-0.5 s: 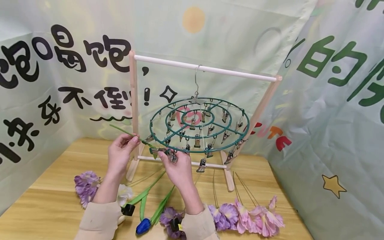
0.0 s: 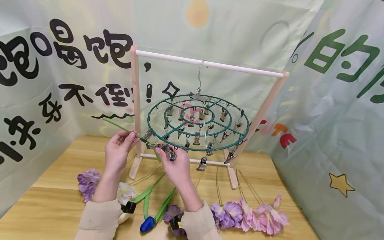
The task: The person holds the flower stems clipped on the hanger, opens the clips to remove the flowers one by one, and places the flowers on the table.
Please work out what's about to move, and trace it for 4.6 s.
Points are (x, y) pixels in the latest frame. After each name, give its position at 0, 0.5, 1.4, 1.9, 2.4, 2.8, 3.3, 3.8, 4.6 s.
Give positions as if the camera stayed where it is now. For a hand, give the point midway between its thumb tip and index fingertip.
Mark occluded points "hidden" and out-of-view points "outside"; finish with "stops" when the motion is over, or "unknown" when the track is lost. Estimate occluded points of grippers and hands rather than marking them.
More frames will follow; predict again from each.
blue tulip with green stem: (151, 146) (150, 148) (149, 149) (148, 149) (148, 149) (146, 150) (145, 149) (142, 148) (129, 147)
left hand: (136, 133) (135, 134) (138, 135) (137, 135) (137, 135) (137, 135) (136, 135) (130, 134) (115, 126)
right hand: (161, 147) (157, 144) (154, 135) (154, 136) (153, 137) (153, 137) (154, 136) (157, 135) (162, 137)

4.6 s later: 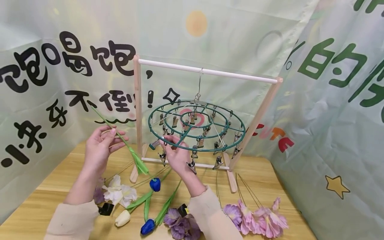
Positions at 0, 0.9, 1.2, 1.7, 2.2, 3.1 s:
blue tulip with green stem: (131, 149) (99, 154) (95, 160) (94, 163) (99, 165) hidden
left hand: (117, 129) (112, 127) (116, 139) (114, 147) (114, 153) unknown

